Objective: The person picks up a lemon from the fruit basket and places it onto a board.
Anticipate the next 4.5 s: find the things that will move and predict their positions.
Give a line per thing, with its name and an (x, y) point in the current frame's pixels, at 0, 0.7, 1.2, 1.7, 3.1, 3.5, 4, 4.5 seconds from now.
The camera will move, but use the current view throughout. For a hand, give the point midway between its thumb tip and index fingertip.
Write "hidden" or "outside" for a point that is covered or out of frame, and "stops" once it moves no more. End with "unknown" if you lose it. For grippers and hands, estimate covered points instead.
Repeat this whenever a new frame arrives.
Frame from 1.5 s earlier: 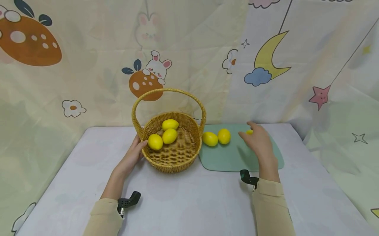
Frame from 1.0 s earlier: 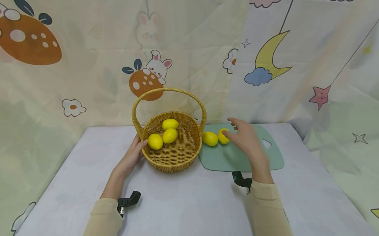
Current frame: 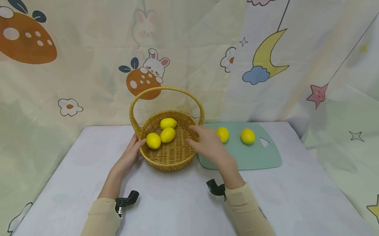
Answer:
yellow lemon: (168, 134) (168, 134) (168, 134) (165, 135) (165, 150) (166, 144) (178, 138) (187, 134)
right hand: (189, 134) (174, 138) (168, 137) (165, 141) (166, 151) (167, 146) (178, 139) (185, 136)

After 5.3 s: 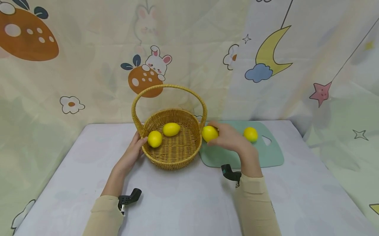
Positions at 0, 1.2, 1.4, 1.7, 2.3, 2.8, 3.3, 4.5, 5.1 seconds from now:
yellow lemon: (210, 134) (218, 148) stops
yellow lemon: (155, 139) (155, 139) (155, 139) (155, 139) (155, 139) (155, 139) (155, 139) (154, 139) (155, 148)
right hand: (208, 138) (217, 148) (217, 147) (218, 145) (213, 137) (198, 137) (180, 142) (154, 144) (154, 149)

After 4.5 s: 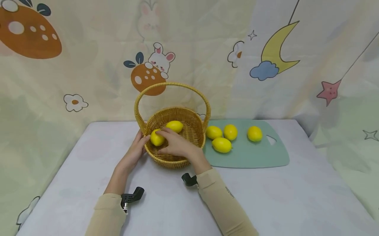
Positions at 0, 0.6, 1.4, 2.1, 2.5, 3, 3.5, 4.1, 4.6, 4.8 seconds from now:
yellow lemon: (157, 138) (158, 147) (163, 153) (166, 149) (169, 148) (176, 145) (183, 141) (193, 136) (201, 136) (204, 136)
right hand: (157, 143) (156, 148) (162, 152) (166, 150) (169, 149) (175, 146) (183, 142) (193, 137) (200, 137) (204, 136)

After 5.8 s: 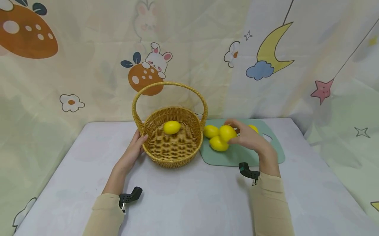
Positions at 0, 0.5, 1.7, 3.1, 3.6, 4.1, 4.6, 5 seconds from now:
yellow lemon: (227, 134) (237, 137) (236, 142) stops
right hand: (228, 134) (237, 138) (235, 141) (221, 132) (204, 136) (187, 138) (177, 137) (174, 132)

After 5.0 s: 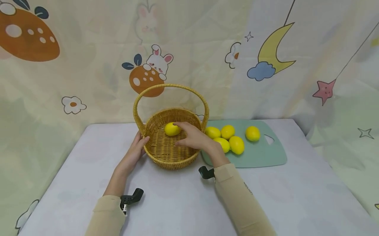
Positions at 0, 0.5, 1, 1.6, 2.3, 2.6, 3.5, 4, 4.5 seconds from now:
yellow lemon: (172, 129) (172, 129) (171, 134) (169, 138) (174, 146) (175, 145) (188, 143) (202, 138) (218, 136)
right hand: (175, 134) (172, 132) (170, 136) (167, 141) (170, 148) (172, 147) (184, 145) (197, 139) (214, 135)

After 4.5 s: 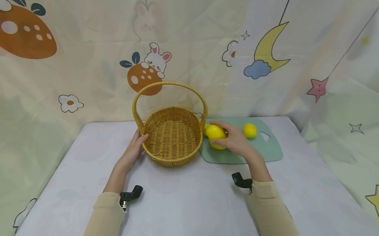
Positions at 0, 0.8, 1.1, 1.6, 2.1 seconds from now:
yellow lemon: (216, 133) (245, 132) (248, 137) (251, 142) (251, 144)
right hand: (212, 132) (242, 130) (245, 135) (248, 139) (249, 141)

